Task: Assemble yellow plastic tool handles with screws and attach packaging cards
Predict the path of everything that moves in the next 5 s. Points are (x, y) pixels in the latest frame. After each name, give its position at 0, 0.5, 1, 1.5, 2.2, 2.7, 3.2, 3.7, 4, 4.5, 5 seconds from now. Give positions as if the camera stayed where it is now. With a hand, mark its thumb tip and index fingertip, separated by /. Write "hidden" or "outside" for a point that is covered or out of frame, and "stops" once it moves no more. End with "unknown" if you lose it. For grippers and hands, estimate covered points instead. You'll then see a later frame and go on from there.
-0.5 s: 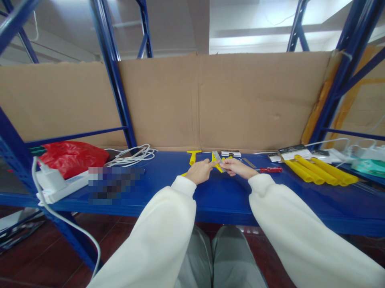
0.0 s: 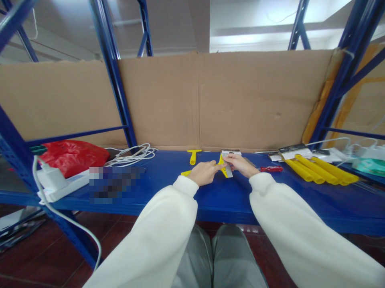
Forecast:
metal scraper blade: (227, 166) (228, 166) (223, 161) (222, 161) (217, 166) (218, 168) stops
yellow plastic clamp plate: hidden hidden hidden hidden (225, 161) (224, 160) (225, 161) (225, 161) (226, 158) (232, 156) (227, 165)
left hand: (214, 170)/(225, 165) (214, 170)/(225, 164) (211, 166)/(219, 159) (211, 167)/(219, 159) (206, 171)/(216, 164) (205, 172)/(215, 167) (206, 173)/(217, 169) (207, 173)/(216, 170) (206, 173)/(216, 171) (207, 172)/(216, 171) (209, 172)/(215, 167)
right hand: (219, 156)/(226, 162) (219, 156)/(227, 161) (219, 157)/(222, 162) (217, 162)/(223, 166) (238, 158)/(234, 158) (224, 162)/(225, 166) (223, 165)/(227, 167) (227, 164)/(228, 166) (231, 158)/(230, 160) (233, 149)/(233, 149) (221, 162)/(224, 162)

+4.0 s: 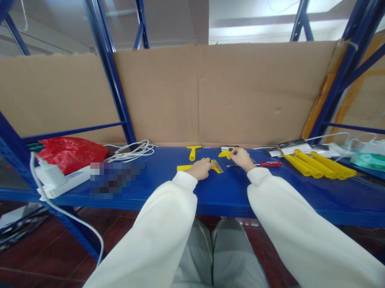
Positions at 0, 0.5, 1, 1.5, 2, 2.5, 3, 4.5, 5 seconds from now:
yellow plastic clamp plate: (226, 154) (232, 152) (226, 161) (221, 164) (219, 164) (219, 165) (218, 166) (220, 163) (222, 165)
left hand: (206, 169)/(215, 166) (207, 168)/(215, 167) (209, 168)/(214, 162) (210, 169)/(212, 165) (209, 168)/(212, 165) (210, 169)/(216, 162) (209, 168)/(215, 169) (213, 165)/(218, 162) (215, 167)/(220, 164)
right hand: (230, 154)/(229, 155) (232, 144)/(232, 145) (221, 158)/(223, 158) (214, 159)/(225, 161) (218, 160)/(222, 161) (214, 161)/(221, 161) (217, 160)/(221, 160) (246, 158)/(240, 156) (243, 157)/(235, 155)

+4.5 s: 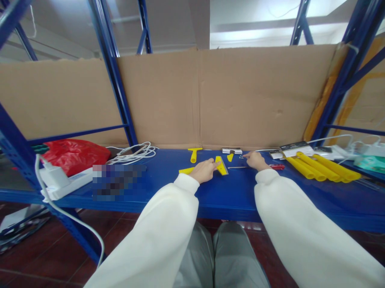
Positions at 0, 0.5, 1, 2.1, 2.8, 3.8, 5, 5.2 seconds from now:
right hand: (248, 160)/(241, 158) (244, 160)/(237, 157) (243, 160)/(236, 160) (222, 160)/(225, 162) (222, 162)/(223, 161) (218, 165)/(222, 164) (242, 155)/(237, 153) (246, 159)/(239, 155)

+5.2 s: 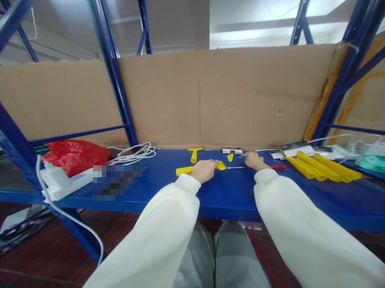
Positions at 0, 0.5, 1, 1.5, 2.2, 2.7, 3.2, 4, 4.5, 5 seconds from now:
yellow plastic scraper handle: (200, 169) (201, 170) (201, 171) (200, 166) (203, 172) (205, 176) stops
yellow plastic clamp plate: (221, 166) (222, 169) (222, 169) (219, 161) (210, 156) (212, 159) (213, 158) (211, 158) stops
small metal screw: hidden hidden (242, 158) (238, 155) (225, 154) (220, 159) (220, 159) hidden hidden hidden
left hand: (211, 167)/(218, 163) (216, 171)/(220, 169) (216, 170)/(219, 169) (215, 164)/(220, 159) (215, 160)/(215, 160) (218, 162)/(219, 162) (218, 163)/(219, 161) (217, 160)/(215, 159) stops
right hand: (246, 159)/(239, 155) (242, 159)/(235, 157) (242, 159)/(239, 162) (239, 156)/(236, 157) (221, 154)/(225, 155) (218, 161)/(221, 161) (219, 160)/(220, 157) (229, 147)/(232, 140) unknown

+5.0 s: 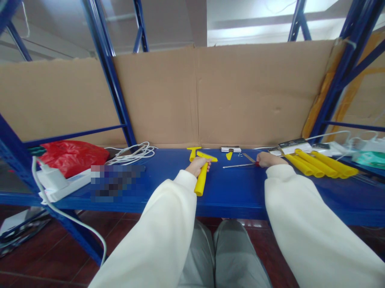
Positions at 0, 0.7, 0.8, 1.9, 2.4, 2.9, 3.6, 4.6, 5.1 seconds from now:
yellow plastic clamp plate: (207, 157) (205, 157) (205, 158) (208, 157) (206, 157) (205, 157) (201, 156) stops
red-handled screwdriver: (256, 163) (248, 157) (248, 157) (247, 157) (245, 156) (242, 153) (239, 154) (237, 158) (237, 158)
right hand: (253, 163)/(255, 164) (253, 161)/(249, 159) (252, 160)/(249, 159) (252, 161)/(247, 159) (250, 159)/(246, 158) (248, 153)/(243, 152) (243, 154)/(239, 154) (237, 160)/(238, 160) (239, 161)/(238, 159)

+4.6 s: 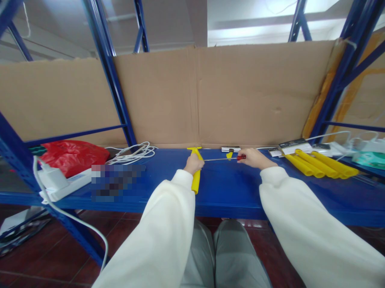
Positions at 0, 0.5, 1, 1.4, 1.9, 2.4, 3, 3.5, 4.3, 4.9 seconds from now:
right hand: (238, 160)/(238, 160) (239, 161)/(238, 159) (237, 164)/(239, 163) (235, 163)/(239, 163) (236, 165)/(238, 163) (235, 167)/(237, 163) (234, 167)/(235, 165) (232, 164)/(237, 168) (235, 169)/(237, 166) (234, 168)/(236, 165)

